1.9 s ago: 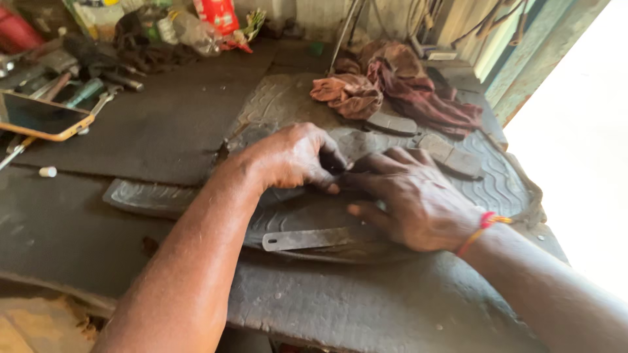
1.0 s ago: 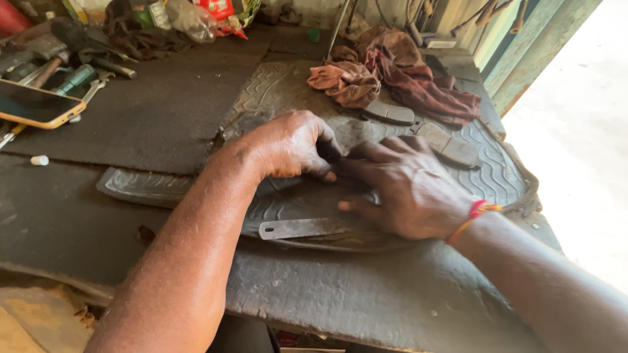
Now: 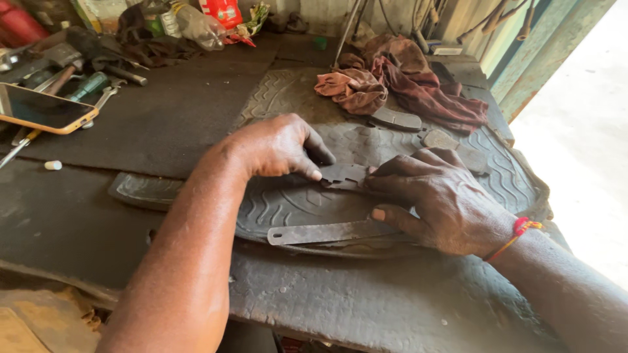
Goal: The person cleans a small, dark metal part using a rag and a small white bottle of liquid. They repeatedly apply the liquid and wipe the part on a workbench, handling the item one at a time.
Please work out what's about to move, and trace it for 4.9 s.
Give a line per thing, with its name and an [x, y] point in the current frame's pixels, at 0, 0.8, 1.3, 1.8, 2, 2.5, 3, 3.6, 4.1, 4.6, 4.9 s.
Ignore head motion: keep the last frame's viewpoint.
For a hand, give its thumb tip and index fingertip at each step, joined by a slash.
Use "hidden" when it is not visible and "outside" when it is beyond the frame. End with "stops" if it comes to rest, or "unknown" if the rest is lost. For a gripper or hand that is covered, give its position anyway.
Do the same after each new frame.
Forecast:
left hand: [320, 181]/[332, 159] [313, 181]/[321, 166] [314, 180]/[325, 163] stops
right hand: [379, 216]/[371, 183] [329, 227]/[317, 179] [327, 225]/[325, 173] [334, 225]/[328, 175] [361, 223]/[352, 175] [361, 224]/[354, 174] [368, 223]/[356, 176] [393, 223]/[373, 180] [376, 218]/[364, 169] [349, 223]/[337, 168] [344, 229]/[334, 169]

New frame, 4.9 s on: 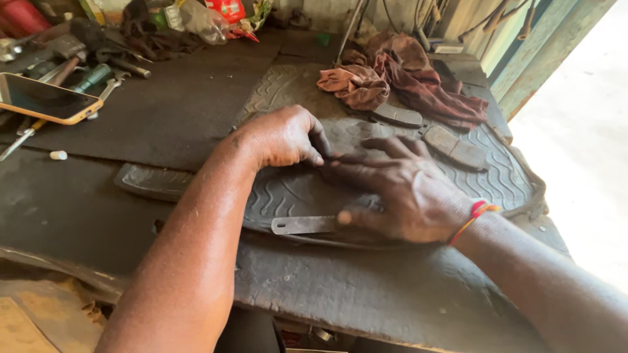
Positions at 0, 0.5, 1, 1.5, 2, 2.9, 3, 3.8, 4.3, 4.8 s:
thin dark metal brake pad shim: [340, 169] [344, 169] [348, 170] [352, 171] [354, 172] [358, 166] [359, 167] [340, 175] [342, 175] [348, 168]
small reddish-brown sandpaper piece: hidden hidden hidden [373, 176] [389, 182] [431, 155] [436, 153] [347, 173] [349, 171] [417, 137]
left hand: [317, 166]/[322, 154] [317, 166]/[318, 146] [320, 166]/[319, 145] [321, 167]/[320, 147] [317, 167]/[318, 148] [332, 150]/[328, 143] [335, 150]/[328, 141] [333, 168]/[330, 156] [334, 169]/[331, 158] [329, 157]/[331, 150]
right hand: [342, 220]/[334, 162] [340, 222]/[327, 162] [383, 223]/[369, 165] [382, 226]/[368, 170] [405, 218]/[386, 188] [439, 154]/[444, 140] [441, 152]/[444, 136] [353, 224]/[343, 172] [362, 195]/[343, 173] [434, 137]/[441, 126]

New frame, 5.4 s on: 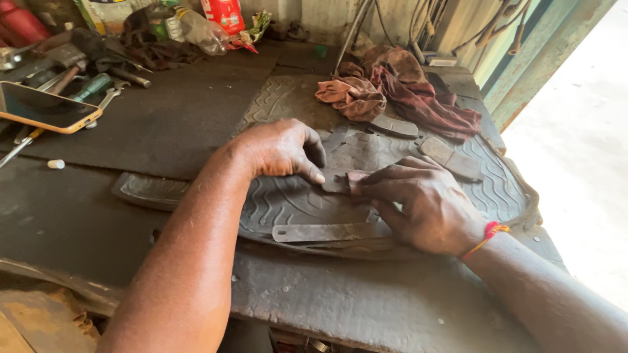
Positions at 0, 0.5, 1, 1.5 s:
small reddish-brown sandpaper piece: [359, 184] [330, 182] stops
left hand: [318, 184]/[318, 166] [314, 185]/[320, 168] [311, 187]/[312, 171] [282, 205]/[270, 185]
right hand: [375, 206]/[358, 196] [341, 220]/[330, 184] [345, 235]/[326, 186] [335, 238]/[320, 193]

